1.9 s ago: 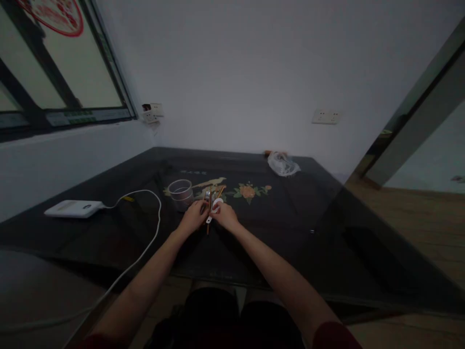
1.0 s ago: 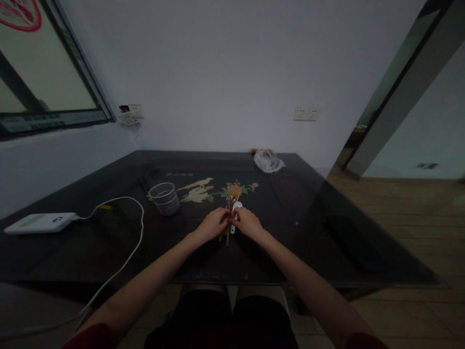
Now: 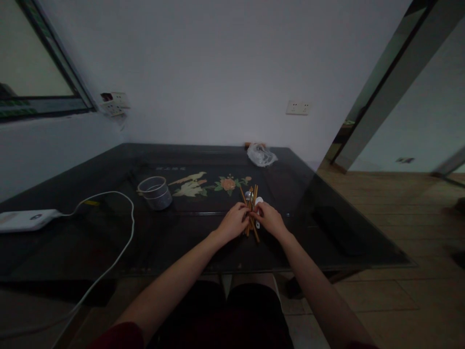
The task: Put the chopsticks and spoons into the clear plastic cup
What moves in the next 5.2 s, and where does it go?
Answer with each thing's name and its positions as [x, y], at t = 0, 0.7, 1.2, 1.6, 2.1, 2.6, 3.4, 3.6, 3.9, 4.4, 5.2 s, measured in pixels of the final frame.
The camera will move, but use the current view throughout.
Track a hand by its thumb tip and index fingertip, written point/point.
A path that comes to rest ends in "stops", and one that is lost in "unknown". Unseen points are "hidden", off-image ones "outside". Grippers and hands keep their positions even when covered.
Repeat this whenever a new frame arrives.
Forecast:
clear plastic cup: [155, 193] [155, 193] [155, 193] [155, 193] [155, 193] [155, 193] [164, 190] [184, 186] [219, 189] [226, 192] [228, 197]
left hand: [248, 217]/[253, 213] [247, 216]/[252, 213] [249, 218]/[254, 215] [248, 216]/[253, 213] [211, 193]/[216, 189] [145, 199]/[139, 190] [164, 199]/[160, 189] [183, 195]/[179, 183] [216, 200]/[214, 185] [226, 204]/[218, 189] [227, 207]/[222, 196]
right hand: [252, 213]/[256, 213] [254, 214]/[256, 213] [255, 213]/[257, 213] [257, 211]/[257, 212] [251, 195]/[245, 199] [179, 204]/[174, 199] [171, 206]/[169, 192] [189, 203]/[189, 187] [226, 205]/[224, 189] [237, 208]/[233, 194] [232, 208]/[237, 197]

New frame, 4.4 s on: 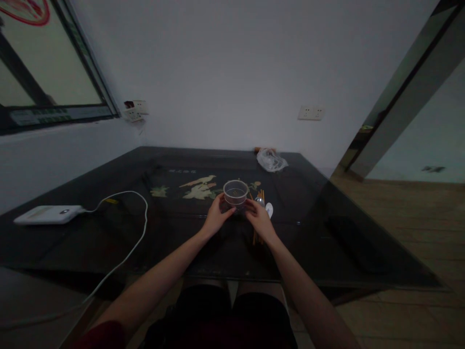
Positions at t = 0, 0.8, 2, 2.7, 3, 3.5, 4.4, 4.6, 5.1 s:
pair of wooden chopsticks: [258, 213] [258, 213] [258, 213] [258, 213] [258, 213] [258, 213] [267, 221] [267, 217] [271, 208]
left hand: [235, 208]/[228, 193] [236, 212]/[231, 200] [236, 216]/[231, 199] [228, 201]/[220, 182] [226, 212]/[229, 205] [257, 241]/[265, 244] [256, 240]/[263, 243] [255, 240]/[262, 242] [255, 239]/[260, 238]
right hand: [246, 213]/[243, 199] [241, 213]/[246, 202] [241, 215]/[246, 202] [246, 208]/[252, 195] [270, 196]/[270, 195] [258, 212]/[261, 214] [257, 215]/[261, 216] [260, 210]/[263, 214] [264, 205]/[266, 205]

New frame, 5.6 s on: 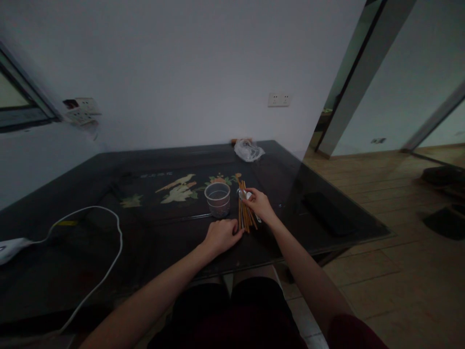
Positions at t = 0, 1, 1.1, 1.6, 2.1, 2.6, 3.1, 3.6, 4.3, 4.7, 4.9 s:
pair of wooden chopsticks: [245, 202] [240, 198] [241, 198] [239, 192] [234, 192] [236, 193] [244, 192] [243, 195] [239, 194] [228, 143] [211, 155]
left hand: [242, 230]/[234, 234] [233, 222]/[229, 231] [235, 222]/[231, 231] [236, 222]/[235, 228] [236, 222]/[235, 222] [236, 223]/[236, 223] [238, 224]/[238, 219] [219, 205]/[201, 185] [224, 211]/[215, 197] stops
right hand: [243, 200]/[244, 192] [238, 201]/[241, 195] [238, 200]/[241, 195] [236, 200]/[239, 196] [233, 208]/[236, 204] [234, 209]/[232, 202] [240, 200]/[238, 199] [242, 197]/[242, 200] [245, 190]/[244, 190] [235, 149]/[236, 149] [218, 156]/[220, 159]

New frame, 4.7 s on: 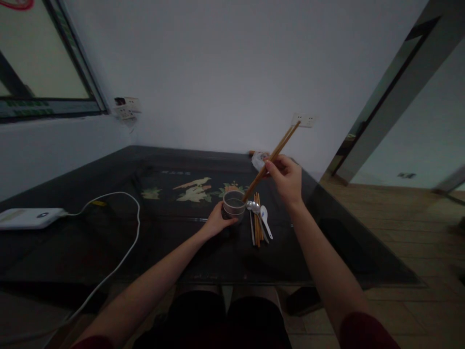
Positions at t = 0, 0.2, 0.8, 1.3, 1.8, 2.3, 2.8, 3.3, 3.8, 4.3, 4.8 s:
pair of wooden chopsticks: [272, 160] [249, 167] [235, 183] stops
right hand: [265, 163]/[264, 163] [245, 167]/[245, 169] [231, 186]/[235, 190] [233, 185]/[237, 189] [234, 185]/[237, 185] [235, 183]/[237, 185] [234, 183]/[237, 185] [234, 182]/[235, 182] stops

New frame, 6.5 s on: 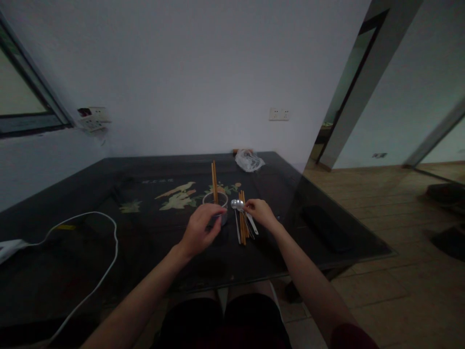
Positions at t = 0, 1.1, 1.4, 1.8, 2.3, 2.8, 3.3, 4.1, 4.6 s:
metal spoon: [241, 207] [241, 207] [241, 207] [241, 207] [241, 207] [241, 207] [241, 207] [239, 209] [255, 199]
left hand: [219, 219]/[225, 212] [247, 235]/[252, 229] [247, 236]/[254, 229] [247, 236]/[253, 230] [248, 236]/[253, 229] [247, 236]/[252, 229] [248, 234]/[252, 231] stops
right hand: [244, 208]/[245, 210] [247, 213]/[249, 206] [248, 212]/[248, 207] [253, 211]/[252, 205] [253, 210]/[253, 204] [250, 210]/[252, 204] [245, 207]/[247, 207] [244, 210]/[246, 211] [254, 200]/[255, 204]

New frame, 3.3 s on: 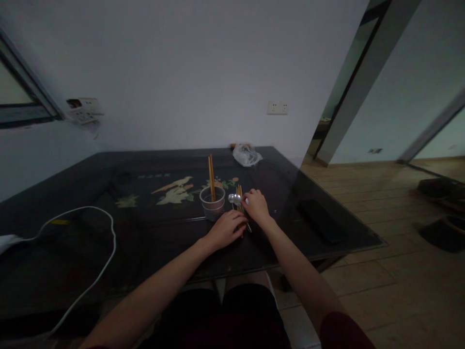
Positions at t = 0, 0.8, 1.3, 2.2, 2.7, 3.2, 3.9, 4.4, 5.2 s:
pair of wooden chopsticks: [240, 207] [240, 207] [240, 207] [240, 207] [240, 207] [242, 212] [239, 211] [241, 209] [243, 187]
metal spoon: [239, 203] [236, 203] [252, 193] [257, 197] [256, 195] [256, 193] [256, 193] [256, 193] hidden
left hand: [245, 227]/[249, 224] [244, 228]/[247, 227] [244, 227]/[247, 226] [243, 227]/[247, 226] [242, 210]/[242, 208] [243, 204]/[242, 203] [242, 206]/[240, 199] [244, 201]/[240, 195] [246, 188]/[240, 191]
right hand: [242, 201]/[244, 201] [241, 204]/[243, 205] [251, 194]/[252, 198] [258, 200]/[263, 201] [256, 193]/[257, 197] [248, 201]/[243, 204] [249, 204]/[242, 207] [249, 201]/[243, 201] [242, 180]/[241, 184]

